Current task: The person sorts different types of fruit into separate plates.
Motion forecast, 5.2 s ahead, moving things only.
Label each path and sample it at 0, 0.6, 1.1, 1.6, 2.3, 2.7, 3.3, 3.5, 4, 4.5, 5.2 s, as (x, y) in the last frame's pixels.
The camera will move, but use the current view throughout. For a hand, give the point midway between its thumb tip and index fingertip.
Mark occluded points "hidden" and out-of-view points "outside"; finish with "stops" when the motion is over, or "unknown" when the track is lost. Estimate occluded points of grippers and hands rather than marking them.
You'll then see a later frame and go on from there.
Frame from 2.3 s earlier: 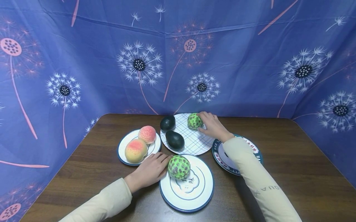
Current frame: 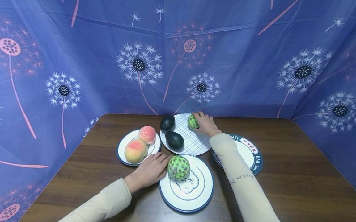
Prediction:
green spotted custard apple: (194, 121) (196, 123) (197, 126) (199, 130) (200, 143) (201, 151) (202, 163) (202, 167) (202, 174) (200, 180) (199, 183)
right hand: (197, 122) (199, 123) (199, 127) (201, 132) (202, 145) (204, 152) (206, 165) (206, 170) (206, 177) (203, 182) (202, 186)

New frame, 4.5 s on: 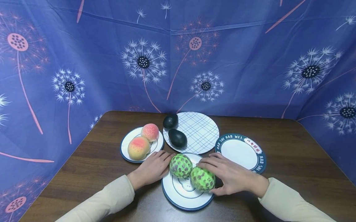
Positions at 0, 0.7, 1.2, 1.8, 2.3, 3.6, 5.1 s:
left hand: (175, 163) (176, 163) (175, 163) (175, 158) (177, 151) (184, 140) (186, 140)
right hand: (206, 181) (205, 185) (208, 183) (220, 167) (235, 154) (261, 149) (261, 150)

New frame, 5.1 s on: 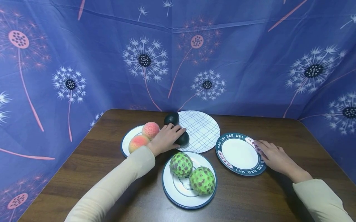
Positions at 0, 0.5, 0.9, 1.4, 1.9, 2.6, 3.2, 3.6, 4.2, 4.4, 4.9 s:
dark green avocado: (181, 138) (183, 137) (187, 134) (196, 130) (208, 130) (224, 132) (235, 136) (239, 139) stops
left hand: (187, 139) (189, 139) (193, 136) (201, 132) (212, 132) (229, 134) (240, 137) (243, 140) (244, 142) (243, 142) (241, 140)

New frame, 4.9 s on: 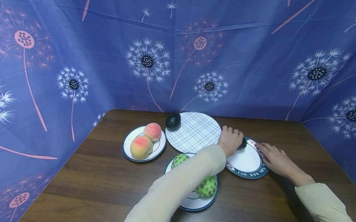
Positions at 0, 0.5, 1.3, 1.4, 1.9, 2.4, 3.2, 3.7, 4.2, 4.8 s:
left hand: (243, 141) (245, 139) (244, 140) (245, 141) (235, 132) (211, 126) (190, 122) (183, 120) stops

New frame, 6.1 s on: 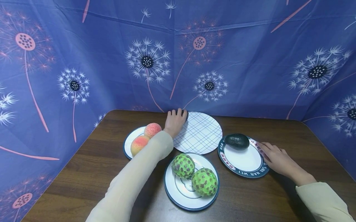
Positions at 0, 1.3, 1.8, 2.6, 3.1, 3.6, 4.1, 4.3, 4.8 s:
dark green avocado: (181, 116) (211, 121) (222, 124) (237, 130) (246, 141) (248, 151) (245, 156) stops
left hand: (186, 117) (215, 126) (227, 130) (242, 136) (251, 145) (254, 155) (250, 161) stops

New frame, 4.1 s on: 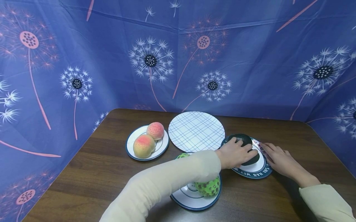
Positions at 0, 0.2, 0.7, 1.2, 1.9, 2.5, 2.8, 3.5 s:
left hand: (254, 162) (254, 162) (252, 162) (253, 162) (254, 157) (242, 144) (231, 138) (202, 128)

